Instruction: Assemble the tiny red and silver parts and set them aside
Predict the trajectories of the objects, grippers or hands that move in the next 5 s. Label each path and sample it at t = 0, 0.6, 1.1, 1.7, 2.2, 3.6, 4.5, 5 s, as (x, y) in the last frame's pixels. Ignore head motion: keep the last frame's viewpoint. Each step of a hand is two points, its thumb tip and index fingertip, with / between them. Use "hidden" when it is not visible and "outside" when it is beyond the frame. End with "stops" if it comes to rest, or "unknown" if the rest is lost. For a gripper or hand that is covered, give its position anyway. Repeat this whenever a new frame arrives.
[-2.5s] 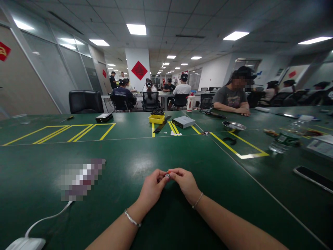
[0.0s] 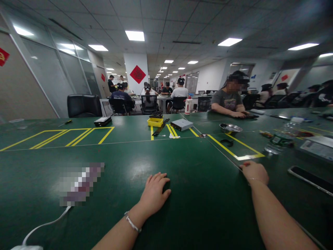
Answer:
tiny silver metal part: (241, 167) (249, 171) (249, 171) hidden hidden (168, 180) (166, 177) (164, 179)
left hand: (169, 191)/(171, 181) (168, 190)/(168, 174) (166, 190)/(169, 176) (167, 190)/(172, 184) unknown
right hand: (240, 165)/(243, 165) (190, 164)/(189, 157) (187, 168)/(185, 159) (244, 169)/(245, 169) (242, 167)/(243, 167) (227, 161)/(227, 156) (185, 167)/(183, 165) (173, 174)/(171, 175)

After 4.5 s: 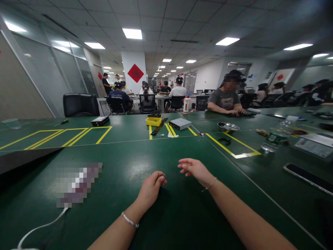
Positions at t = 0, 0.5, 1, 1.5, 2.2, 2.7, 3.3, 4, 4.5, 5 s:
right hand: (184, 166)/(181, 164) (171, 173)/(170, 173) (171, 174)/(168, 173) (169, 180)/(168, 176) (171, 174)/(171, 173) (171, 173)/(171, 174) (170, 175)/(170, 175) stops

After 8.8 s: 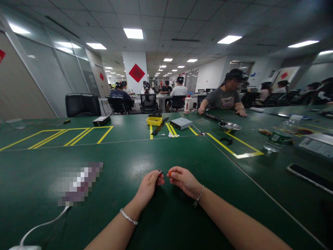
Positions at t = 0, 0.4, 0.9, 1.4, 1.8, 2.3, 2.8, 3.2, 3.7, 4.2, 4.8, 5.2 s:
tiny silver metal part: (160, 172) (165, 173) (165, 176) (160, 173) (163, 176) (165, 177) (163, 175) (166, 177) (164, 174) (162, 172) (163, 175) (165, 176)
left hand: (159, 171)/(164, 178) (164, 177)/(164, 176) (165, 180)/(163, 176) (159, 170)/(163, 180) (164, 177)/(163, 176) (165, 180)/(163, 177) (161, 172)/(164, 181) (166, 181)/(164, 176) (164, 176)/(164, 175) (162, 174)/(162, 172) (164, 179)/(163, 174) (164, 180)/(165, 178)
right hand: (172, 176)/(171, 173) (172, 180)/(172, 174) (174, 172)/(172, 172) (172, 184)/(173, 176) (171, 183)/(170, 179) (173, 173)/(171, 175) (173, 175)/(171, 175) (171, 173)/(171, 174) (172, 173)/(170, 173) (171, 174)/(169, 173) (170, 175)/(169, 174) (169, 174)/(167, 174)

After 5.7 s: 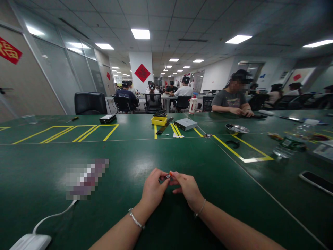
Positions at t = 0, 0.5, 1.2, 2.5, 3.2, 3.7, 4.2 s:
tiny red plastic part: (171, 174) (171, 174) (172, 175) hidden (248, 167) hidden hidden
tiny silver metal part: (169, 176) (168, 176) (169, 177) hidden (251, 169) (251, 165) (250, 163)
left hand: (168, 180)/(168, 179) (168, 179)/(168, 179) (170, 178)/(168, 180) (168, 182)/(168, 175) (169, 187)/(171, 176) stops

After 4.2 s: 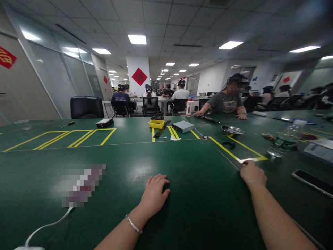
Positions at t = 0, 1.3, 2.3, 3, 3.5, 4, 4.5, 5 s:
tiny silver metal part: (246, 163) (166, 185) (167, 179) (163, 175) (166, 177) (168, 177) (167, 177) (164, 174)
left hand: (168, 191)/(170, 184) (164, 179)/(164, 189) (166, 180)/(167, 177) (163, 175)/(168, 179) (165, 177)/(169, 183) (167, 179)/(168, 178) (168, 181)/(167, 179) (165, 176)/(167, 179)
right hand: (244, 164)/(244, 164) (238, 169)/(239, 169) (172, 178)/(170, 179) (176, 176)/(173, 179) (176, 178)/(174, 177) (177, 178)/(174, 178) (177, 177)/(174, 178) (177, 181)/(174, 178)

